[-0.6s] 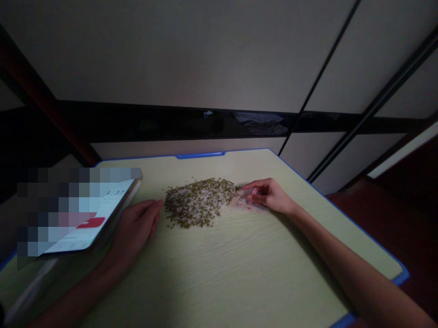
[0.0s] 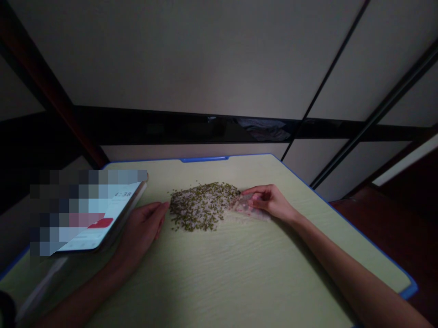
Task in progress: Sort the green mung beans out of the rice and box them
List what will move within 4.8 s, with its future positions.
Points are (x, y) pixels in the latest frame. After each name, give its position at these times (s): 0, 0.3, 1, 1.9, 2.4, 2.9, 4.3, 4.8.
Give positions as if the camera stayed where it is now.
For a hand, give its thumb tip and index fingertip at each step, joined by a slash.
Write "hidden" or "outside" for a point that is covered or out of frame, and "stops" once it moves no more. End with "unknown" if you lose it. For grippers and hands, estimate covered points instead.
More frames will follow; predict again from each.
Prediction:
right hand: (245, 204)/(239, 197) (249, 201)/(242, 193) (254, 199)/(248, 192) (251, 199)/(244, 192) (250, 205)/(243, 197) (249, 201)/(243, 193) (242, 203)/(234, 195) (246, 199)/(238, 193)

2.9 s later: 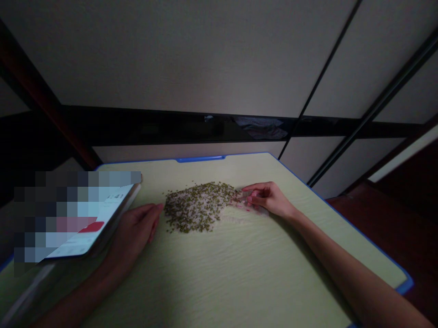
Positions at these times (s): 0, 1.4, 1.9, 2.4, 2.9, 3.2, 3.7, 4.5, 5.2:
clear pink plastic protractor: (249, 201) (239, 204) (245, 200) (242, 203) (244, 203) (243, 202) (244, 202) (247, 202) (250, 201)
right hand: (246, 200)/(239, 193) (239, 202)/(231, 195) (242, 199)/(234, 192) (240, 201)/(233, 194) (240, 201)/(233, 194) (240, 201)/(233, 194) (240, 201)/(233, 194) (244, 201)/(237, 192) (246, 200)/(239, 193)

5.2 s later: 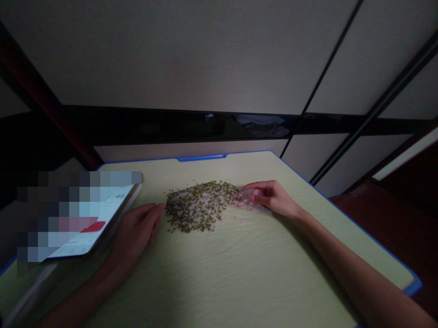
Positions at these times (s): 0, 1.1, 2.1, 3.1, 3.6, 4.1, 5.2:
clear pink plastic protractor: (251, 200) (250, 201) (245, 202) (250, 198) (246, 201) (241, 204) (237, 210)
right hand: (248, 199)/(240, 192) (248, 202)/(241, 195) (241, 202)/(233, 195) (246, 198)/(239, 190) (241, 201)/(233, 194) (240, 203)/(231, 195) (239, 209)/(228, 202)

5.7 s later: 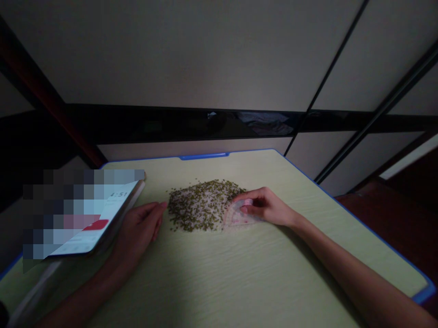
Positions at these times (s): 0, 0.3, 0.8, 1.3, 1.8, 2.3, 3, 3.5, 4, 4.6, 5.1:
clear pink plastic protractor: (240, 214) (239, 219) (248, 208) (265, 219) (238, 238) (240, 222) (241, 225) (244, 220) (253, 198) (253, 187) (245, 205)
small heap of white rice: (239, 225) (238, 232) (239, 242) (239, 242) (235, 252) (224, 268) stops
right hand: (241, 211)/(231, 206) (241, 215)/(230, 211) (246, 209)/(237, 202) (271, 220)/(265, 211) (243, 238)/(236, 225) (237, 220)/(231, 207) (248, 226)/(241, 217) (251, 221)/(244, 212) (252, 193)/(248, 184) (254, 182)/(254, 178) (249, 205)/(241, 196)

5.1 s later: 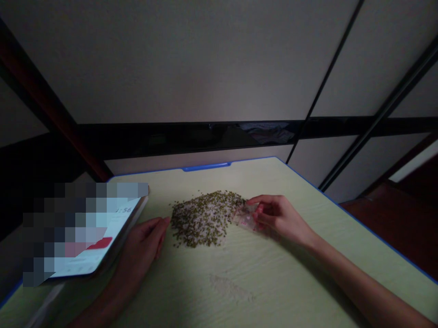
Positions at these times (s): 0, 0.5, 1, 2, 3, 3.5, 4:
clear pink plastic protractor: (249, 218) (251, 221) (264, 225) (271, 219) (269, 217) (258, 235) (264, 214)
right hand: (253, 217)/(245, 207) (251, 220)/(246, 213) (264, 218)/(264, 213) (270, 213)/(270, 209) (269, 212)/(267, 208) (257, 231)/(255, 224) (263, 210)/(261, 206)

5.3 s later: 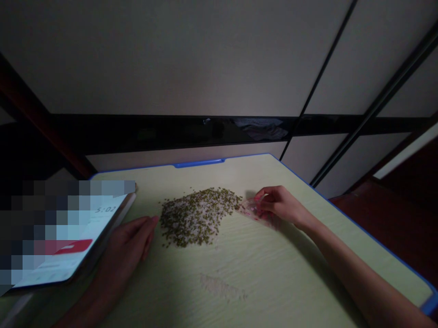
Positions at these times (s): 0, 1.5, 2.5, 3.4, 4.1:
clear pink plastic protractor: (257, 211) (250, 215) (239, 217) (248, 212) (248, 213)
right hand: (258, 207)/(256, 205) (251, 210)/(247, 206) (241, 213)/(235, 208) (251, 208)/(245, 204) (252, 208)/(246, 204)

